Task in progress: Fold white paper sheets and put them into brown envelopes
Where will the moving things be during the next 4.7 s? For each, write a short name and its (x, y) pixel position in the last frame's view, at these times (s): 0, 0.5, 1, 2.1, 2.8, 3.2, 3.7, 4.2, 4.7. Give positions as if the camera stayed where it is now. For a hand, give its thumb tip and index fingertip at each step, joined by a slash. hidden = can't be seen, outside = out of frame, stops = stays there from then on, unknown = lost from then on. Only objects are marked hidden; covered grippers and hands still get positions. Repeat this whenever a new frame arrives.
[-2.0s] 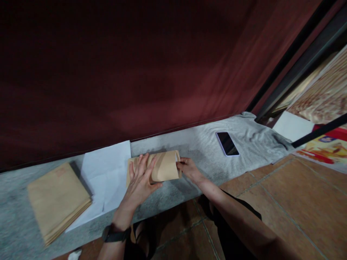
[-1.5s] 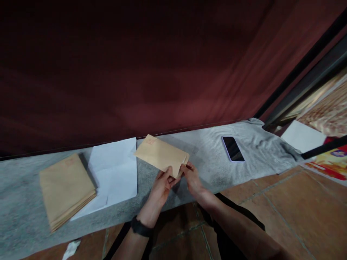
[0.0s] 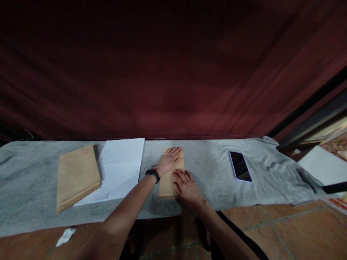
left hand: (180, 160)/(183, 152) (180, 176)/(186, 167) (180, 206)/(185, 192) (174, 220)/(183, 199) (170, 213)/(177, 201) (163, 206)/(171, 198) (164, 195)/(166, 198) (164, 198)/(170, 195) (169, 212)/(172, 195)
right hand: (176, 184)/(172, 174) (185, 179)/(179, 180) (182, 178)/(176, 174) (166, 160)/(164, 152) (168, 199)/(164, 186) (179, 205)/(174, 195) (179, 195)/(176, 196) (179, 196)/(175, 192) (175, 211)/(172, 196)

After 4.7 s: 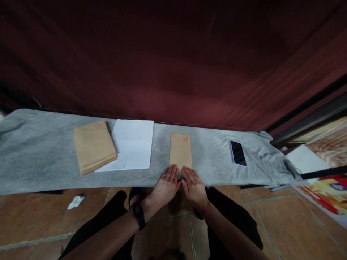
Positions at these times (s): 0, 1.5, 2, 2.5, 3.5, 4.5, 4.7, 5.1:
brown envelope: (181, 152) (180, 152) (180, 151) (195, 141) (179, 148) stops
left hand: (178, 182)/(180, 170) (175, 177)/(175, 169) (172, 169)/(171, 154) (183, 159)/(182, 152) (173, 166)/(174, 151) (187, 144)/(190, 138) (188, 157)/(191, 150) (189, 178)/(193, 167)
right hand: (183, 182)/(180, 170) (187, 181)/(186, 169) (184, 176)/(183, 166) (194, 160)/(191, 160) (184, 168)/(180, 159) (190, 161)/(183, 161) (195, 157)/(190, 158) (197, 156)/(191, 155)

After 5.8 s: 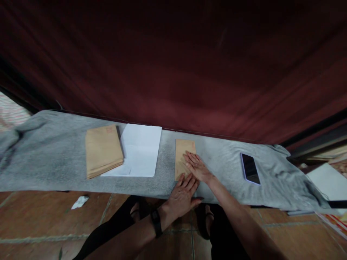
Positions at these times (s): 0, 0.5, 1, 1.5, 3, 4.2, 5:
left hand: (202, 202)/(200, 182) (201, 203)/(200, 182) (200, 208)/(199, 188) (200, 207)/(201, 185) (196, 199)/(191, 179) (187, 197)/(182, 175) (186, 187)/(186, 177)
right hand: (186, 165)/(184, 156) (187, 155)/(188, 146) (186, 176)/(180, 168) (177, 163)/(173, 156) (190, 178)/(189, 164) (190, 196)/(194, 177) (198, 182)/(198, 172)

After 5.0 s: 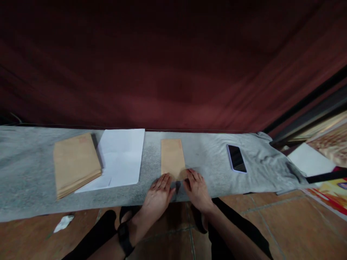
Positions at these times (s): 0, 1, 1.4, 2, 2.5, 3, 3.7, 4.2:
brown envelope: (173, 159) (174, 155) (172, 160) (188, 153) (213, 154) (213, 155) stops
left hand: (173, 190)/(172, 178) (168, 169)/(164, 160) (173, 171)/(171, 165) (169, 164)/(167, 159) (172, 166)/(169, 163) (172, 166)/(170, 165) (168, 171)/(172, 169) (141, 170)/(132, 165)
right hand: (185, 182)/(185, 172) (183, 171)/(185, 170) (184, 173)/(185, 171) (202, 166)/(200, 164) (228, 166)/(225, 163) (224, 167)/(225, 166) (206, 160)/(211, 152) (198, 161)/(199, 153)

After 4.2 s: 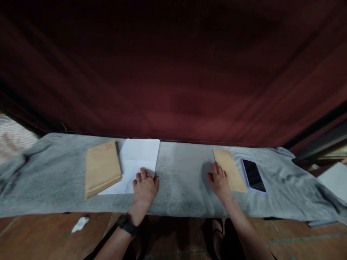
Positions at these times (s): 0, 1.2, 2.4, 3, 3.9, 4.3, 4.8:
white paper sheet: (139, 165) (188, 172) (188, 173) (189, 173) (190, 173) (189, 175) (189, 178)
left hand: (156, 178)/(148, 172) (171, 175)/(172, 168) (176, 181)/(172, 169) (186, 158)/(187, 151) (165, 188)/(178, 179) (157, 194)/(175, 191) (164, 194)/(174, 191)
right hand: (211, 174)/(212, 165) (200, 175)/(197, 172) (199, 183)/(203, 171) (188, 157)/(187, 151) (208, 182)/(200, 173) (219, 193)/(202, 189) (218, 195)/(203, 184)

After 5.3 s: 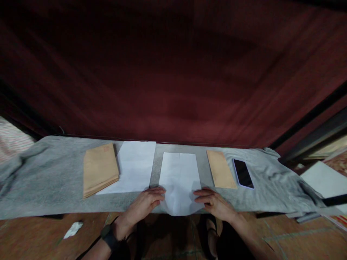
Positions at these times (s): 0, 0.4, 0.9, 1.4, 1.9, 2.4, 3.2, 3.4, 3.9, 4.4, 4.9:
white paper sheet: (180, 182) (181, 169) (180, 172) (180, 170) stops
left hand: (159, 201)/(166, 201) (167, 168)/(164, 174) unknown
right hand: (203, 203)/(194, 202) (197, 171)/(194, 174) (195, 170)/(195, 175) (195, 168)/(196, 173) (195, 164)/(196, 168) (196, 164)/(196, 166) (189, 166)/(190, 159) (181, 171)/(181, 162) (181, 172)/(180, 163) (183, 170)/(183, 161) (193, 169)/(196, 161)

